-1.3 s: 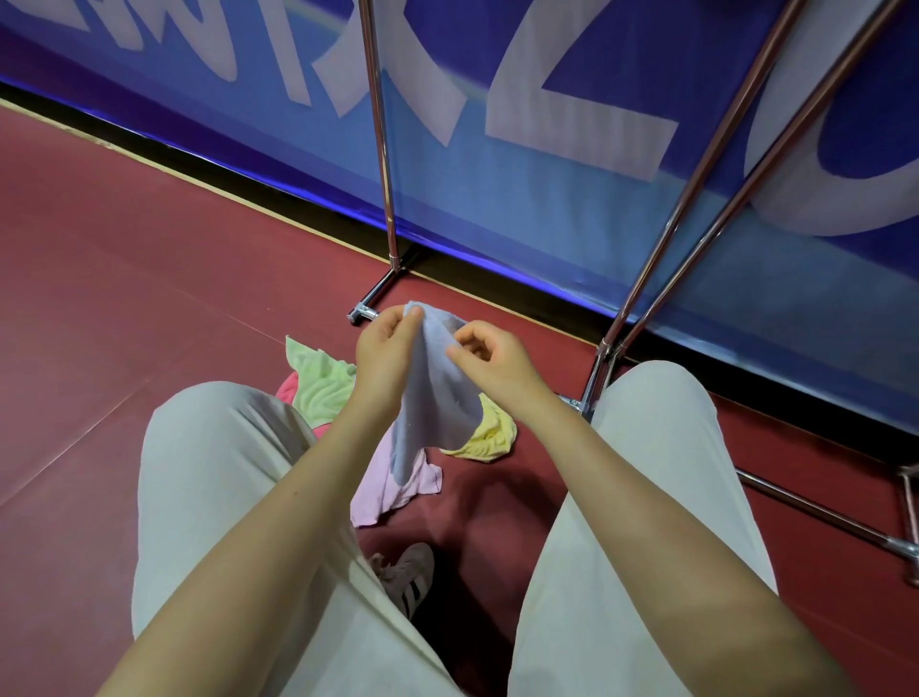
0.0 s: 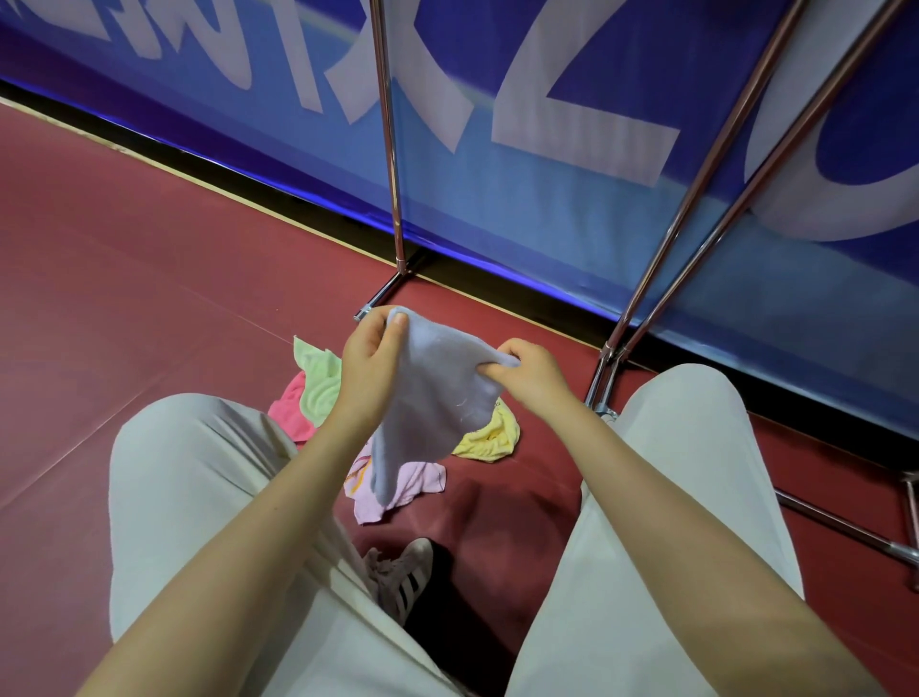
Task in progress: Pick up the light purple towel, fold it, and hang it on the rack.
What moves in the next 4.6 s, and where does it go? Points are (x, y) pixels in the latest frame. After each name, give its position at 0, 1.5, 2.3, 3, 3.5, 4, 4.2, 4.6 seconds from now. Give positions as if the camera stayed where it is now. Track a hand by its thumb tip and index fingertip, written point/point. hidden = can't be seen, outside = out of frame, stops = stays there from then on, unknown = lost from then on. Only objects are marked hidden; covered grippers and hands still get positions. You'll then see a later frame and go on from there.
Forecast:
light purple towel: (431, 388) (464, 388) (464, 386) (478, 391) (455, 371) (456, 360) (440, 339) (491, 184)
left hand: (398, 314)/(416, 321) (430, 325)/(445, 329) (444, 319)/(459, 321) (466, 309)/(480, 316) (438, 290)/(450, 288) (424, 276)/(434, 269) (383, 245)/(394, 239) outside
right hand: (482, 366)/(495, 370) (474, 321)/(472, 337) (469, 321)/(462, 325) (483, 305)/(481, 316) (468, 326)/(472, 338) (448, 391)/(463, 394) (456, 363)/(456, 361) (509, 140)/(517, 159)

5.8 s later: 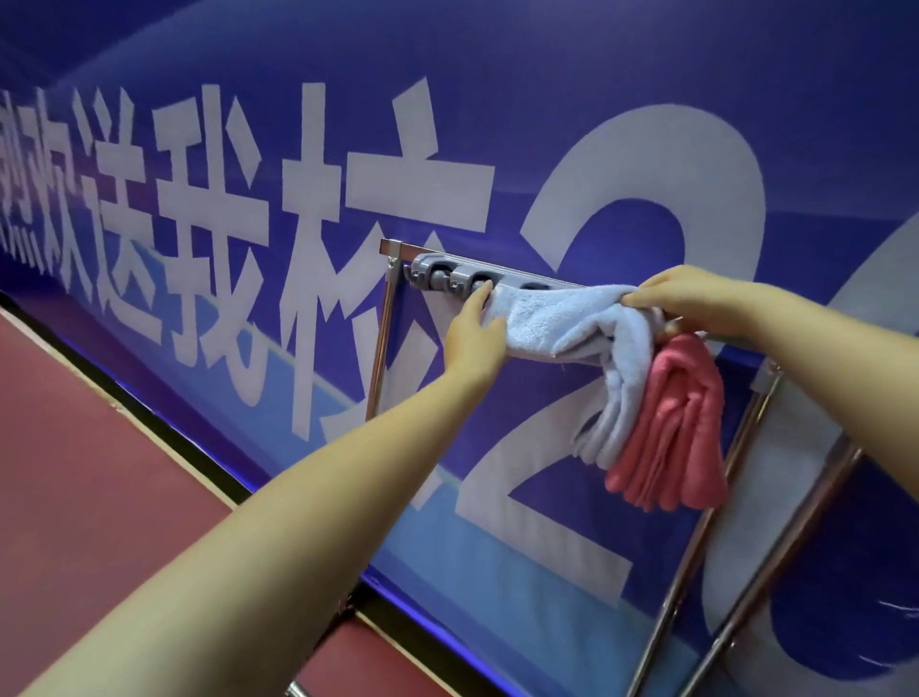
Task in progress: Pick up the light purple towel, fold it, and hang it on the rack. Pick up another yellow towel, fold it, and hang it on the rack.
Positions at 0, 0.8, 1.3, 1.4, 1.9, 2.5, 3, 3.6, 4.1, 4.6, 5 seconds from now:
light purple towel: (600, 333) (595, 373) (586, 385) stops
left hand: (498, 324)/(493, 284) (560, 406)/(562, 392) (560, 377)/(588, 392) (557, 369)/(587, 391) (451, 422)/(481, 442) outside outside outside outside outside outside
right hand: (624, 309)/(635, 320) (601, 299)/(613, 300) (620, 320)/(612, 323) (625, 327)/(613, 330) (527, 471)/(511, 493) outside outside outside outside outside outside

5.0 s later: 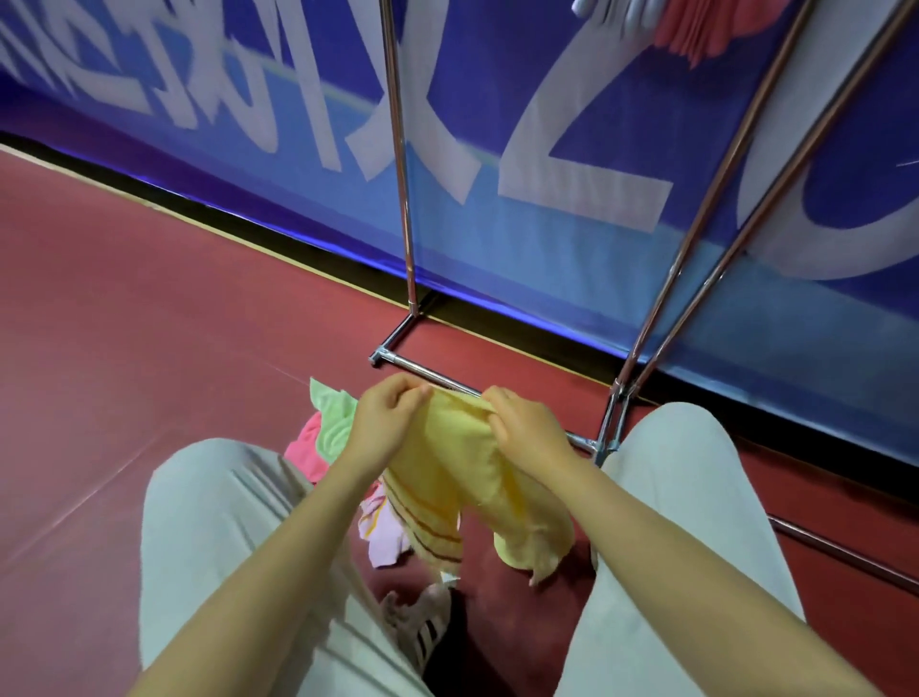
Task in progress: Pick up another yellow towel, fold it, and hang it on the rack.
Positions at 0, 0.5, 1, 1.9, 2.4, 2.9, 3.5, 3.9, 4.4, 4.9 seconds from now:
yellow striped towel: (467, 467) (422, 447) (444, 454) (431, 445) (443, 441) (447, 475) (444, 443) (408, 438) (437, 446) (486, 454)
left hand: (424, 386)/(432, 396) (379, 366)/(385, 374) (394, 369)/(408, 373) (373, 352)/(388, 351) (367, 371)/(343, 381) (468, 423)/(469, 413) (430, 367)/(439, 369) (334, 344)/(338, 345) (339, 362)/(346, 366) (467, 370)/(478, 380)
right hand: (491, 411)/(485, 402) (471, 419)/(468, 421) (478, 421)/(486, 429) (488, 436)/(479, 443) (471, 388)/(478, 418) (487, 388)/(481, 402) (493, 421)/(482, 424) (498, 438)/(487, 446) (543, 412)/(530, 417) (544, 366)/(534, 379)

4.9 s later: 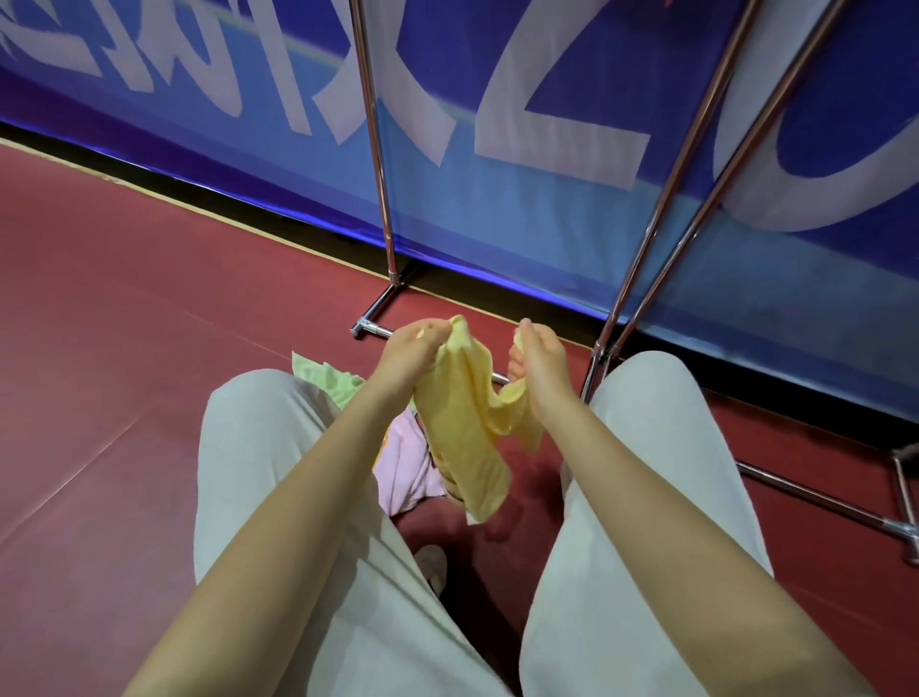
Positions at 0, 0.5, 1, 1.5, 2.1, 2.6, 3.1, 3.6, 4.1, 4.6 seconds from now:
yellow striped towel: (467, 410) (444, 406) (458, 438) (463, 490) (464, 440) (471, 413) (457, 424) (455, 419) (446, 402) (436, 414)
left hand: (445, 327)/(457, 336) (425, 317)/(424, 349) (421, 431)/(408, 450) (460, 410)/(464, 416) (442, 403)/(430, 416) (388, 372)/(394, 369) (399, 345)/(408, 352) (414, 340)/(427, 351) (419, 339)/(434, 340) (415, 336)/(434, 334)
right hand: (522, 321)/(513, 334) (498, 339)/(490, 349) (532, 370)/(523, 386) (474, 420)/(462, 411) (521, 377)/(516, 383) (538, 361)/(530, 367) (534, 374)/(511, 380) (508, 369)/(496, 363) (464, 367)/(455, 363) (439, 359)/(437, 359)

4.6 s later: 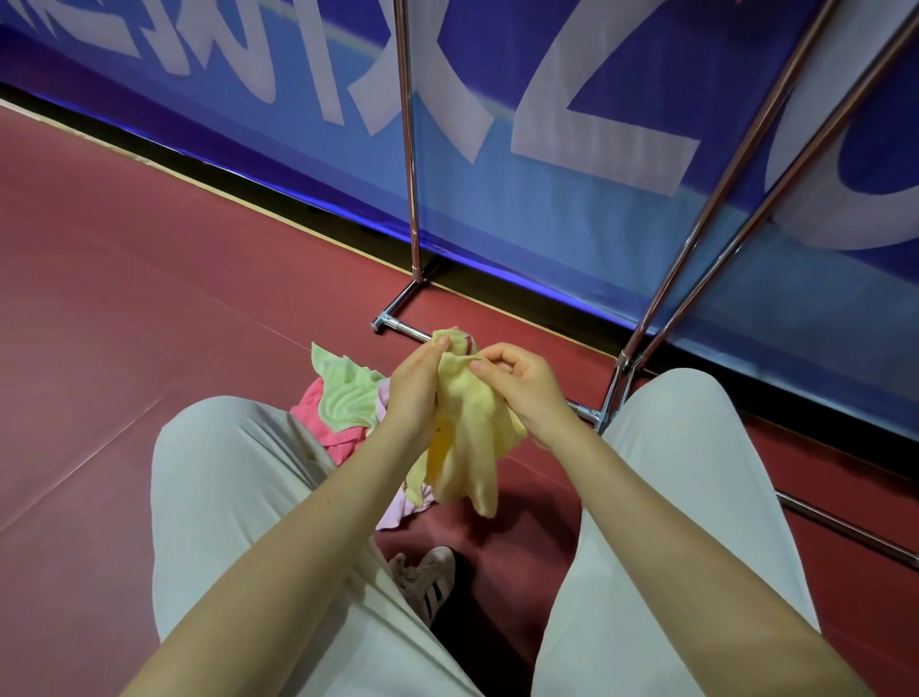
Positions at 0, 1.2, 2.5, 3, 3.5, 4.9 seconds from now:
yellow striped towel: (465, 424) (446, 410) (448, 405) (483, 398) (488, 417) (447, 416)
left hand: (448, 341)/(467, 341) (419, 316)/(436, 321) (386, 290)/(406, 288) (357, 341)/(363, 338) (354, 330)/(368, 331) (431, 334)/(448, 349)
right hand: (472, 367)/(469, 366) (467, 381)/(476, 394) (545, 418)/(560, 423) (575, 347)/(577, 357) (581, 335)/(580, 338) (471, 363)/(462, 353)

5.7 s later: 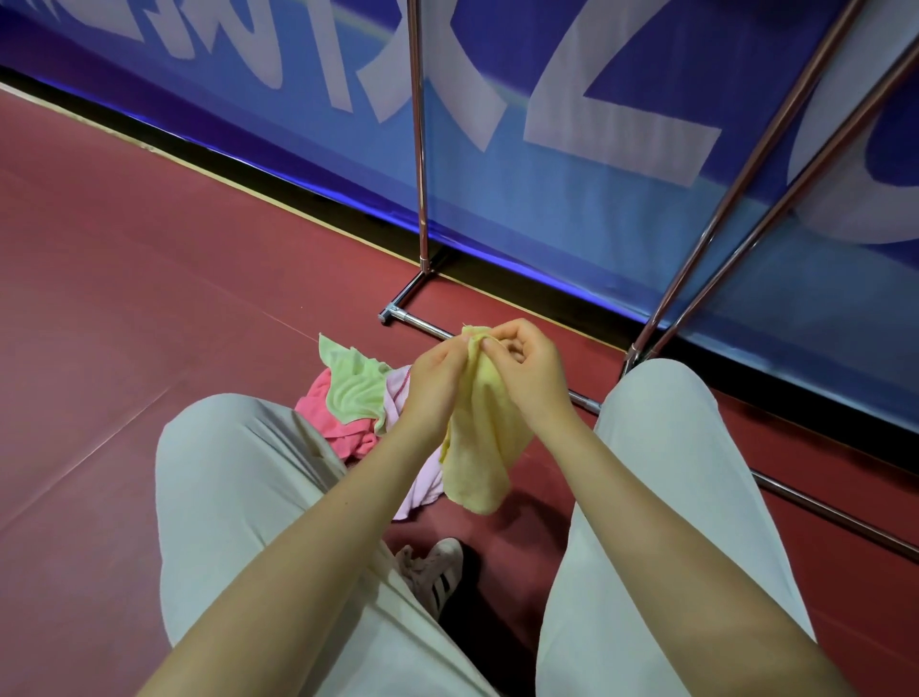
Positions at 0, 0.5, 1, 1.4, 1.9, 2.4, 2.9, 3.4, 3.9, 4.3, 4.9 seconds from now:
yellow striped towel: (480, 421) (463, 409) (468, 401) (487, 392) (494, 409) (498, 366) (482, 412) (493, 385) (488, 390) (494, 387) (523, 408)
left hand: (467, 346)/(488, 343) (455, 331)/(448, 359) (435, 319)/(440, 340) (482, 332)/(495, 342) (469, 321)/(483, 344) (441, 307)/(457, 328) (422, 315)/(441, 330) (451, 335)/(470, 335) (471, 327)/(495, 319) (478, 329)/(498, 328) (514, 352)/(526, 343)
right hand: (485, 341)/(486, 344) (488, 355)/(483, 357) (505, 361)/(507, 360) (540, 364)/(540, 338) (543, 362)/(546, 366) (572, 328)/(564, 317) (542, 326)/(554, 355) (536, 337)/(529, 344) (509, 332)/(492, 323) (500, 333)/(523, 312) (545, 323)/(523, 344)

